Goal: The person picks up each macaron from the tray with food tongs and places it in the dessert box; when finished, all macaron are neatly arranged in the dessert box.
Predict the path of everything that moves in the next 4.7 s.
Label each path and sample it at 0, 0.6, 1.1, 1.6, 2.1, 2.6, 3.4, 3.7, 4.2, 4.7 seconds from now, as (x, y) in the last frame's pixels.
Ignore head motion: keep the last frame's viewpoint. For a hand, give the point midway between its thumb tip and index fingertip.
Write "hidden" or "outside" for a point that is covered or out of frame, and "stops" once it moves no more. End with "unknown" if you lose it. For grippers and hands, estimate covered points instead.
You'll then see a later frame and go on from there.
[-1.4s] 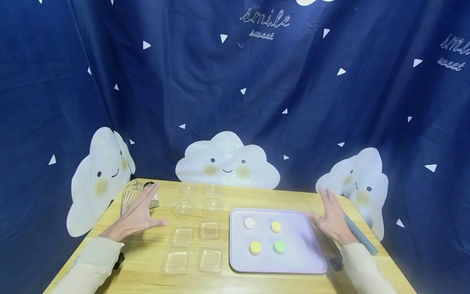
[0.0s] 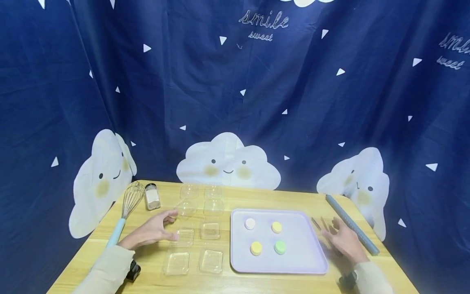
metal food tongs: (323, 229) (323, 229) (325, 230) (325, 230) (326, 231) (326, 231) (325, 217) (315, 210) (283, 211) (263, 222)
left hand: (175, 224) (180, 231) (181, 235) (181, 233) (181, 231) (180, 228) stops
right hand: (328, 224) (328, 231) (328, 235) (330, 237) (330, 238) (331, 238) (331, 224) (319, 213) (286, 216) (267, 226)

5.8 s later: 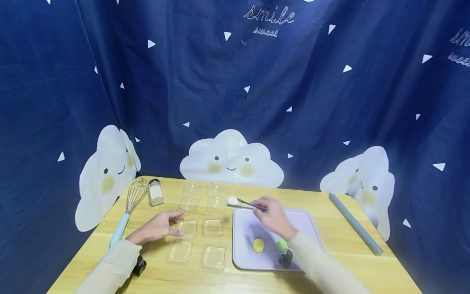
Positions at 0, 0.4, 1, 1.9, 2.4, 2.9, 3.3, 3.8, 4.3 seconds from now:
metal food tongs: (248, 205) (210, 219) (199, 224) (204, 221) (221, 207) (251, 200) (279, 203) (296, 217) (295, 227)
pale pink macaron: (232, 201) (196, 219) (186, 225) (185, 228) (185, 228) (185, 228) hidden hidden hidden
left hand: (182, 223) (181, 223) (181, 223) (180, 227) (180, 217) (199, 214) (206, 220) stops
right hand: (251, 209) (214, 221) (202, 226) (208, 223) (223, 210) (252, 203) (284, 207) (301, 222) (300, 232)

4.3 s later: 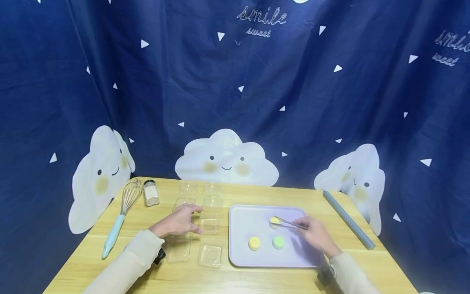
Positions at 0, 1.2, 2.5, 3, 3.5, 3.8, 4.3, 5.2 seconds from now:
metal food tongs: (289, 224) (290, 220) (260, 184) (240, 191) (227, 201) (224, 206) (221, 218) (221, 221)
yellow macaron: (275, 221) (275, 217) (244, 179) (224, 187) (211, 199) (208, 204) (207, 219) (207, 222)
right hand: (294, 229) (294, 224) (263, 188) (242, 194) (231, 204) (228, 208) (225, 219) (224, 221)

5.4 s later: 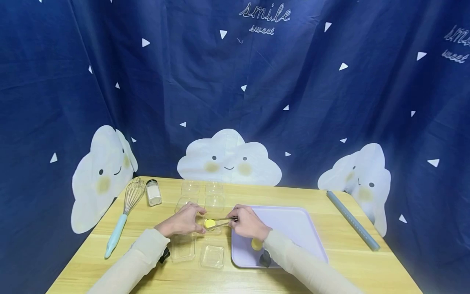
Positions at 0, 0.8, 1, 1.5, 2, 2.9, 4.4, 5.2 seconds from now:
metal food tongs: (223, 221) (223, 221) (224, 220) (227, 215) (246, 212) (277, 231) (272, 246) (272, 244)
left hand: (204, 224) (205, 224) (204, 223) (197, 216) (178, 227) (176, 250) (180, 255) (179, 255)
right hand: (226, 222) (227, 222) (227, 221) (231, 217) (249, 215) (282, 237) (277, 250) (276, 248)

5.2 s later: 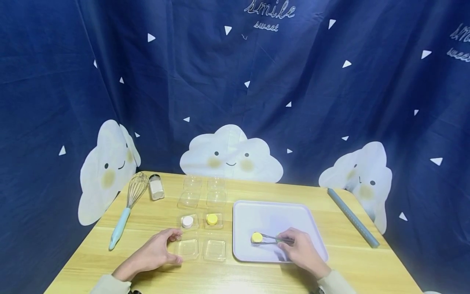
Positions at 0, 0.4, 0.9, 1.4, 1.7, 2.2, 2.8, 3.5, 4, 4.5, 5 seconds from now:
metal food tongs: (273, 239) (273, 234) (275, 223) (272, 208) (269, 198) (259, 187) (237, 191) (212, 216) (201, 235) (199, 241) (198, 242)
yellow macaron: (256, 238) (257, 230) (257, 217) (255, 200) (252, 190) (243, 180) (219, 185) (192, 216) (184, 239) (184, 245) (183, 246)
right hand: (277, 244) (277, 239) (278, 227) (275, 210) (271, 201) (262, 191) (240, 194) (215, 218) (205, 236) (203, 241) (203, 243)

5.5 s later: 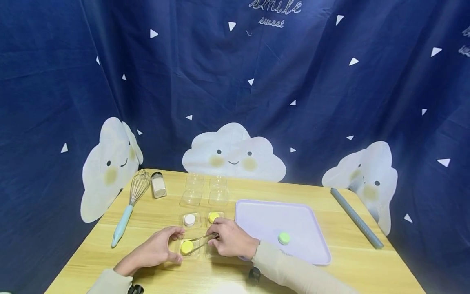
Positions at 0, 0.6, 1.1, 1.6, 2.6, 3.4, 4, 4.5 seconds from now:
metal food tongs: (201, 241) (201, 240) (201, 238) (205, 228) (256, 208) (295, 216) (303, 234) (302, 239)
left hand: (182, 248) (182, 248) (180, 242) (182, 224) (212, 219) (220, 236) (219, 244) (218, 245)
right hand: (206, 241) (206, 240) (205, 238) (211, 227) (259, 211) (299, 220) (307, 236) (307, 243)

